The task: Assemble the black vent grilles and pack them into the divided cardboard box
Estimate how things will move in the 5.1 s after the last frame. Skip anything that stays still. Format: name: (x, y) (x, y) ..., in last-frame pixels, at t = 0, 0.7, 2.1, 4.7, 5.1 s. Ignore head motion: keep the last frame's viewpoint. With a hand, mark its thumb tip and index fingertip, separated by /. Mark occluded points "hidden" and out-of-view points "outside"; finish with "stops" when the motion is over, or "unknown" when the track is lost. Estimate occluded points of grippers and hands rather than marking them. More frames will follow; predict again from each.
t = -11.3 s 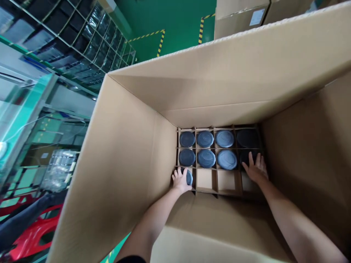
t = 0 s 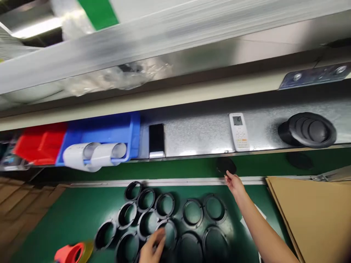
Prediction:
round black vent grille: (226, 167) outside outside (218, 249) (218, 249)
round black vent grille: (299, 160) (299, 160) (299, 160) (205, 187) (184, 241)
left hand: (169, 237)/(170, 228) outside/(140, 243) (153, 243)/(175, 243) (193, 207)/(191, 189) (161, 222)/(183, 210)
right hand: (224, 170)/(231, 177) outside outside (209, 195)/(209, 200) (195, 245)/(189, 235)

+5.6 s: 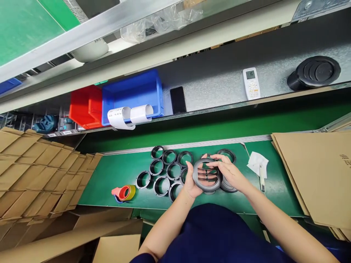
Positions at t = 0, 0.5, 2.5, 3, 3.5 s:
round black vent grille: (228, 183) (228, 183) hidden outside outside
round black vent grille: (207, 175) (212, 175) hidden outside outside
left hand: (188, 161)/(207, 156) (199, 160)/(213, 162) unknown
right hand: (218, 164)/(208, 165) (209, 195)/(206, 165) unknown

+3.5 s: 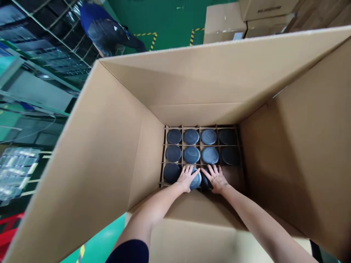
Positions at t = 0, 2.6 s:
right hand: (213, 193)/(201, 170) outside

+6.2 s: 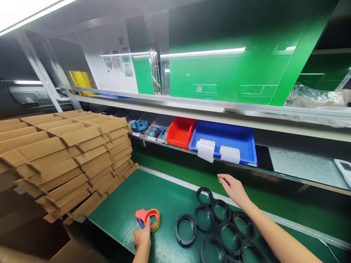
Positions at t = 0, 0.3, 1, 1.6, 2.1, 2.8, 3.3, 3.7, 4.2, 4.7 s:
orange tape dispenser with yellow tape: (152, 225) (148, 217) (148, 215) (148, 212) stops
roll of printed white labels: (206, 149) (204, 150) (204, 149) (204, 157) (208, 157) (209, 155) (208, 154) (212, 148) (212, 151) (215, 147)
white printed label: hidden hidden hidden hidden hidden hidden hidden (200, 184) (195, 184) (208, 179)
right hand: (221, 180)/(217, 178) (209, 144)/(212, 146) (208, 157)/(210, 158) (202, 179)/(203, 180) (213, 169)/(215, 172) (213, 170)/(213, 167) (213, 182)/(210, 183) (210, 181)/(210, 179) (236, 150)/(241, 146) (245, 161)/(246, 160)

